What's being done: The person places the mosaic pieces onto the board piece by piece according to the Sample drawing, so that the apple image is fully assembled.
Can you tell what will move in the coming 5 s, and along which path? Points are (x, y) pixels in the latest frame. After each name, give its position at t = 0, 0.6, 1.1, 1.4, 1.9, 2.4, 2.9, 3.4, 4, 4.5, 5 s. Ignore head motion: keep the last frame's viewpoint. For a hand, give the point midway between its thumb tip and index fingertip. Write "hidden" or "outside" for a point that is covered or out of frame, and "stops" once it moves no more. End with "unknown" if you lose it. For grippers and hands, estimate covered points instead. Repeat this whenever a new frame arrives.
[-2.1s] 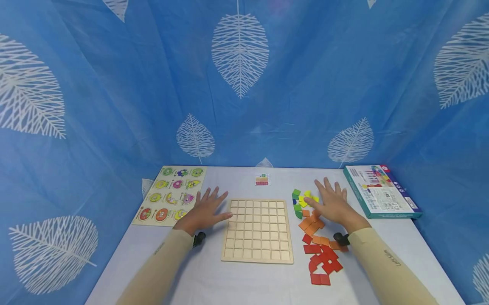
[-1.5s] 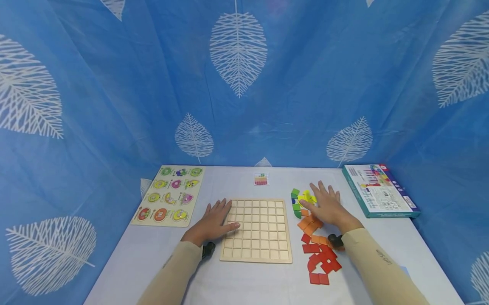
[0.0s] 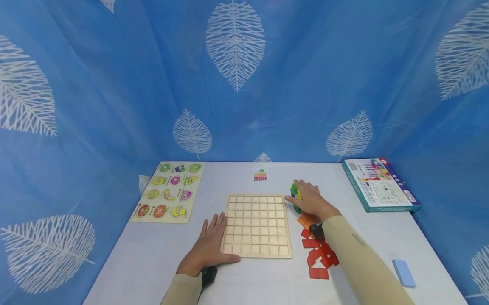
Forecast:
dark green quarter-circle tile: (293, 191) (293, 191) (293, 189) (293, 190) (292, 189) (292, 191) (293, 190) (294, 188) (285, 187) (275, 189) (263, 194)
right hand: (292, 190) (293, 189) (294, 189) (295, 189) (293, 192) (293, 191) (294, 195) (293, 192) (285, 188) (277, 189) (263, 193)

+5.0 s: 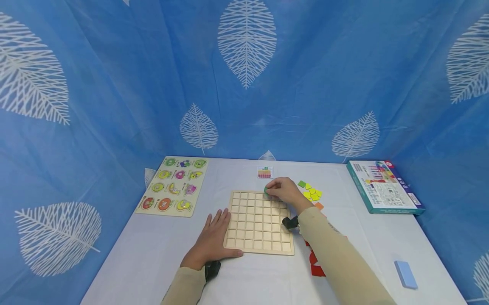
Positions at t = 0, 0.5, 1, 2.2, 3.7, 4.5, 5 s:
dark green quarter-circle tile: (268, 191) (259, 190) (255, 191) (256, 192) (259, 197) stops
right hand: (268, 191) (261, 189) (255, 190) (257, 190) (261, 195) (262, 194) (271, 189)

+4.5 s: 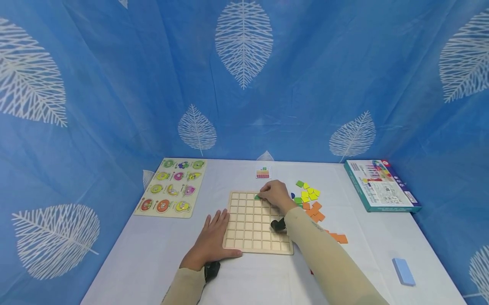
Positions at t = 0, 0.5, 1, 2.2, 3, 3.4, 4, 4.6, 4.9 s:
light green square tile: (300, 184) (300, 184) (300, 184) (297, 184) (294, 183) (283, 187) (272, 194) (265, 197) (265, 197)
right hand: (261, 195) (270, 190) (298, 179) (301, 187) (297, 185) (287, 188) (276, 194) (269, 199) (269, 199)

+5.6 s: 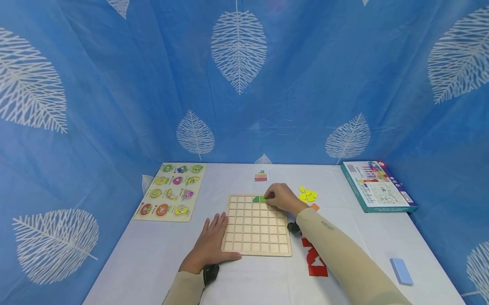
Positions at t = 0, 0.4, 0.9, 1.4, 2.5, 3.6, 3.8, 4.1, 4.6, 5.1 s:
light green square tile: (295, 202) (295, 202) (295, 202) (295, 202) (295, 203) (284, 201) (279, 201) (274, 202) (264, 205) (257, 206)
right hand: (267, 201) (270, 196) (290, 187) (298, 199) (297, 204) (285, 201) (281, 202) (274, 203) (265, 207) (259, 209)

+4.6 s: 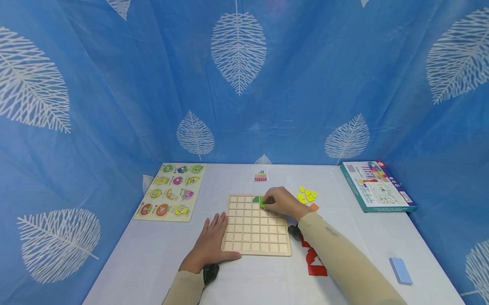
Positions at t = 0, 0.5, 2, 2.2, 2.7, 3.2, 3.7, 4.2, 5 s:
right hand: (265, 207) (259, 209) (263, 200) (274, 195) (293, 202) (297, 213) (295, 213) (296, 214) (292, 209)

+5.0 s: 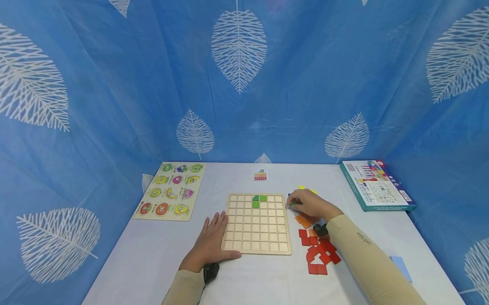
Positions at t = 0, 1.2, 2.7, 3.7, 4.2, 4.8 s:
dark green quarter-circle tile: (290, 205) (266, 202) stops
right hand: (292, 208) (267, 203) (264, 204) (287, 189) (292, 197) (290, 199)

